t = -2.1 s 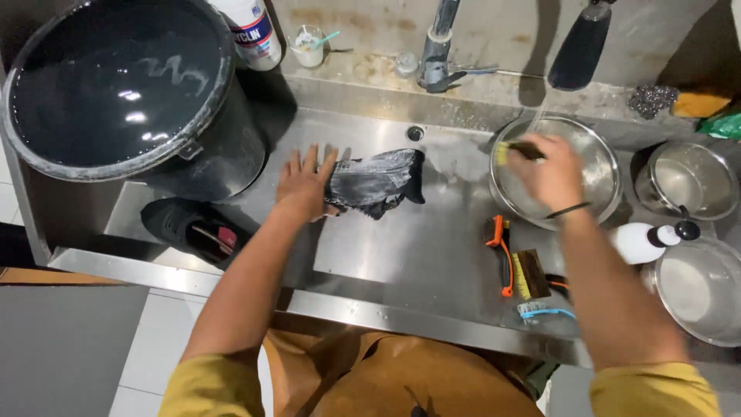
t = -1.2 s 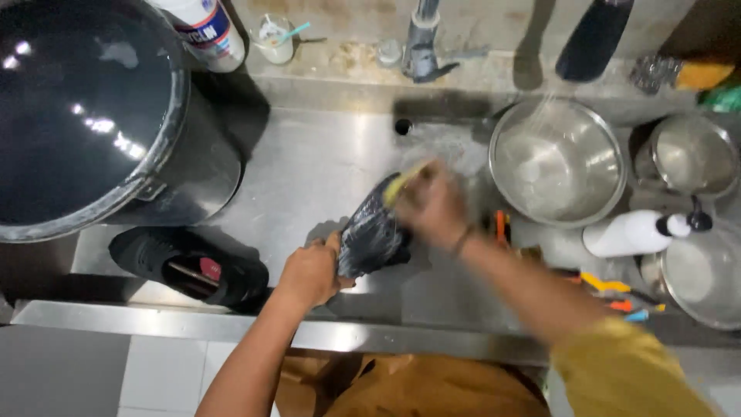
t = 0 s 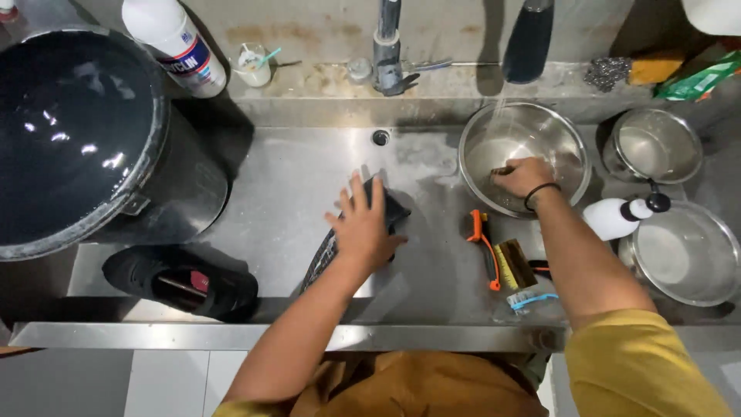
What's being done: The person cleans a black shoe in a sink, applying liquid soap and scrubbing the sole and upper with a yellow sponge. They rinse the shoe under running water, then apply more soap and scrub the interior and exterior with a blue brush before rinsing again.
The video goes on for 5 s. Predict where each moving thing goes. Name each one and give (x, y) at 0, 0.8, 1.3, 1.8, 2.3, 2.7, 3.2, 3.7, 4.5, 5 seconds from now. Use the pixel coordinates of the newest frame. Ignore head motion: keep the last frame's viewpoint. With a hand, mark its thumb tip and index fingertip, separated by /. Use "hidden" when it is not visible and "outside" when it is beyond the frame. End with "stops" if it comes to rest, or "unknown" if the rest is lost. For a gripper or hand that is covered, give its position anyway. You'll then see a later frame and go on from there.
black lace-up shoe: (347, 237) (356, 226) (352, 235) (356, 197) (366, 205) (353, 231) (282, 231) (285, 221) (319, 236) (319, 240)
wooden brush with yellow bristles: (504, 173) (418, 189) (378, 190) (501, 174) (420, 178) (367, 209) (388, 206) (480, 151) (369, 187) (362, 199)
left hand: (405, 242)/(375, 181) (359, 234)/(355, 184) (360, 231)/(348, 194) (358, 206)/(340, 153) (372, 219)/(357, 157) (378, 238)/(330, 182) (295, 247)/(237, 206) (282, 248)/(204, 188) (311, 280)/(281, 219) (321, 285)/(275, 231)
right hand: (489, 177)/(505, 166) (410, 198)/(416, 176) (368, 204)/(374, 172) (497, 177)/(505, 179) (419, 189)/(419, 158) (366, 231)/(359, 190) (387, 212)/(389, 195) (472, 154)/(483, 137) (365, 184)/(365, 174) (368, 201)/(362, 188)

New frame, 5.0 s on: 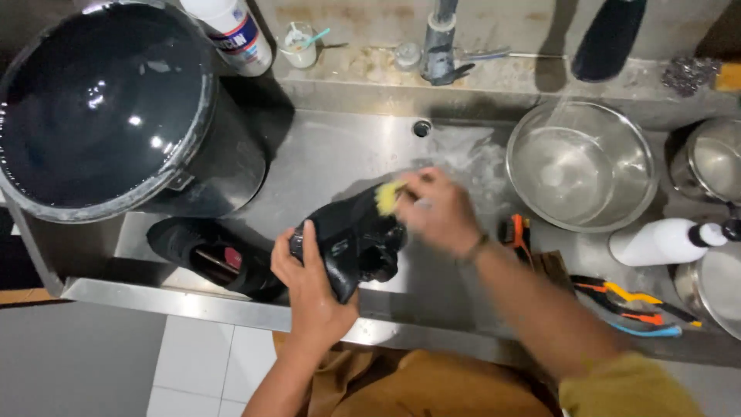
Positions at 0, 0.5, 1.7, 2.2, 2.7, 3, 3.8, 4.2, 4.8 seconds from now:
black lace-up shoe: (350, 235) (347, 238) (354, 234) (350, 232) (346, 234) (359, 232) (354, 234) (361, 222) (364, 226)
wooden brush with yellow bristles: (397, 196) (391, 208) (395, 199) (412, 183) (533, 143) (481, 159) (363, 229) (364, 236) (425, 176)
left hand: (348, 280)/(307, 223) (352, 279)/(304, 221) (363, 274)/(340, 217) (342, 286)/(314, 230) (336, 291)/(312, 244) (358, 283)/(332, 234) (354, 291)/(327, 241) (373, 278)/(323, 229) (361, 266)/(324, 206)
right hand: (403, 198)/(398, 184) (389, 218)/(392, 202) (396, 206)/(394, 190) (411, 187)/(415, 171) (524, 144)/(547, 132) (480, 167)/(482, 148) (350, 251)/(349, 226) (379, 232)/(374, 216) (418, 186)/(425, 164)

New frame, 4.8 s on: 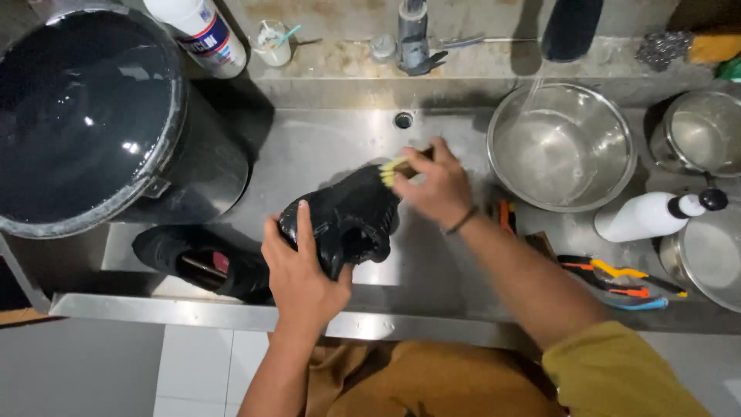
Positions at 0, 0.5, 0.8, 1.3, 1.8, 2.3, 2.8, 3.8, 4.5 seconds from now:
black lace-up shoe: (344, 220) (333, 222) (339, 216) (333, 223) (338, 222) (338, 216) (338, 223) (343, 224) (351, 202)
wooden brush with yellow bristles: (404, 167) (525, 129) (461, 155) (377, 193) (407, 166) (520, 137) (390, 180) (516, 136) (385, 166)
left hand: (344, 261)/(301, 203) (307, 277)/(284, 233) (323, 268)/(304, 223) (327, 276)/(312, 226) (321, 277)/(306, 232) (300, 265)/(285, 230) (330, 274)/(313, 225) (327, 278)/(282, 230) (356, 228)/(297, 176)
right hand: (399, 177)/(403, 155) (510, 131)/(530, 132) (454, 167)/(462, 158) (373, 208)/(383, 190) (392, 175)/(405, 154) (506, 135)/(529, 124) (384, 196)/(388, 179) (502, 138)/(528, 122) (388, 180)/(391, 154)

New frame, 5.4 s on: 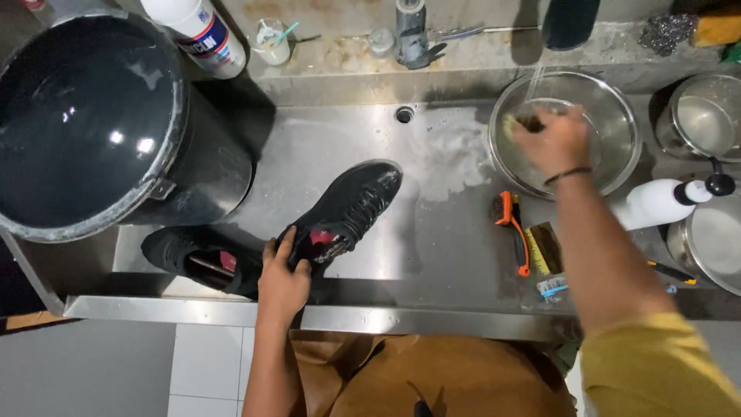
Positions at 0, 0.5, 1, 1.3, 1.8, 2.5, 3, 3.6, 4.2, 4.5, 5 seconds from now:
black lace-up shoe: (345, 218) (342, 215) (349, 214) (353, 215) (347, 219) (351, 214) (350, 211) (351, 207) (347, 201) (352, 203) (339, 207)
wooden brush with yellow bristles: (524, 125) (391, 174) (386, 170) (404, 162) (368, 204) (403, 165) (382, 181) (499, 135) (387, 182) (469, 131) (356, 198)
left hand: (303, 264)/(294, 229) (310, 263)/(315, 229) (311, 256)/(320, 225) (308, 258)/(319, 230) (307, 257)/(320, 234) (334, 244)/(335, 229) (339, 240)/(339, 233) (346, 222)/(329, 214) (341, 212)/(341, 204) (339, 209)/(335, 212) (353, 213)/(341, 205)
right hand: (511, 126)/(536, 113) (388, 183)/(390, 168) (378, 180)/(382, 165) (402, 161)/(404, 159) (363, 217)/(363, 197) (388, 182)/(400, 162) (375, 188)/(379, 173) (497, 138)/(504, 121) (383, 202)/(385, 189) (463, 137)/(471, 123) (355, 204)/(346, 180)

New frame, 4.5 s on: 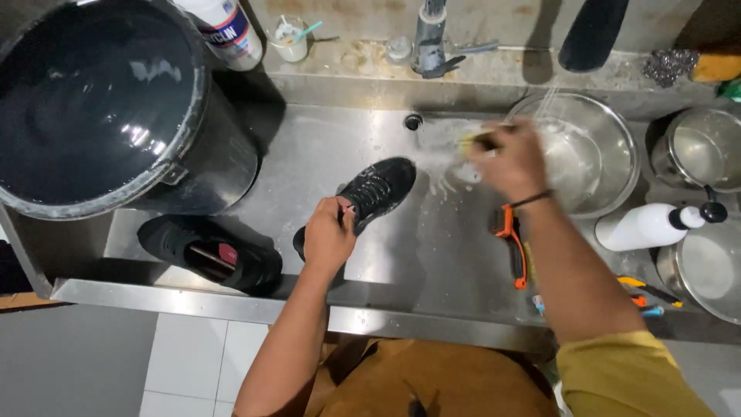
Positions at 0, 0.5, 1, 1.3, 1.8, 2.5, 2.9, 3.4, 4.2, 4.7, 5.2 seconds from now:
black lace-up shoe: (362, 204) (349, 207) (357, 205) (365, 199) (366, 201) (361, 204) (387, 177) (408, 129) (422, 153) (420, 160) (427, 165)
wooden brush with yellow bristles: (480, 142) (368, 199) (381, 171) (404, 158) (413, 169) (477, 258) (485, 262) stops
left hand: (349, 209)/(345, 212) (363, 215)/(351, 206) (368, 217)/(352, 201) (362, 215)/(353, 200) (352, 224)/(347, 214) (416, 208)/(396, 159) (417, 162)/(386, 109) (395, 113)/(343, 103) (393, 157)/(364, 162) (392, 195)/(379, 168) (398, 169)/(385, 179)
right hand: (475, 148)/(483, 135) (368, 205)/(360, 181) (373, 178)/(378, 167) (398, 160)/(401, 151) (409, 170)/(413, 167) (475, 233)/(474, 228) (536, 140)/(530, 135) (555, 131)/(557, 128) (518, 115)/(501, 122) (521, 126)/(507, 131) (518, 120)/(508, 127)

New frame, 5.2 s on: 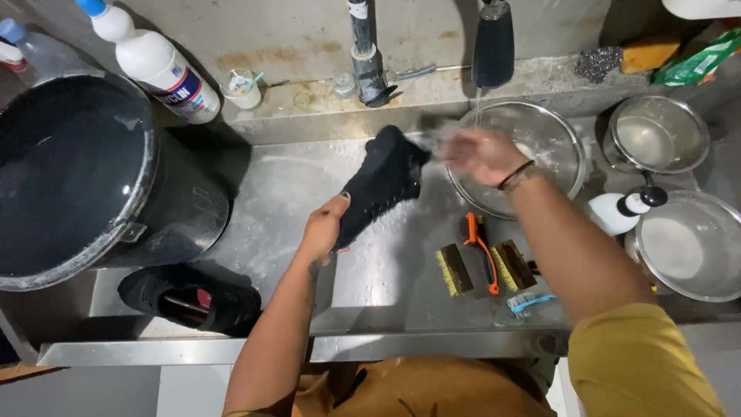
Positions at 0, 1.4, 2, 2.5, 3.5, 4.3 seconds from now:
black lace-up shoe: (380, 183) (361, 188) (370, 204) (387, 203) (335, 187) (285, 185)
left hand: (350, 191)/(344, 200) (332, 199)/(339, 222) (335, 228)/(327, 212) (403, 172)/(381, 151) (333, 194)/(302, 148) (284, 202)/(236, 155)
right hand: (457, 130)/(449, 138) (458, 118)/(453, 118) (485, 132)/(484, 131) (493, 137)/(493, 133) (376, 177)/(380, 177) outside

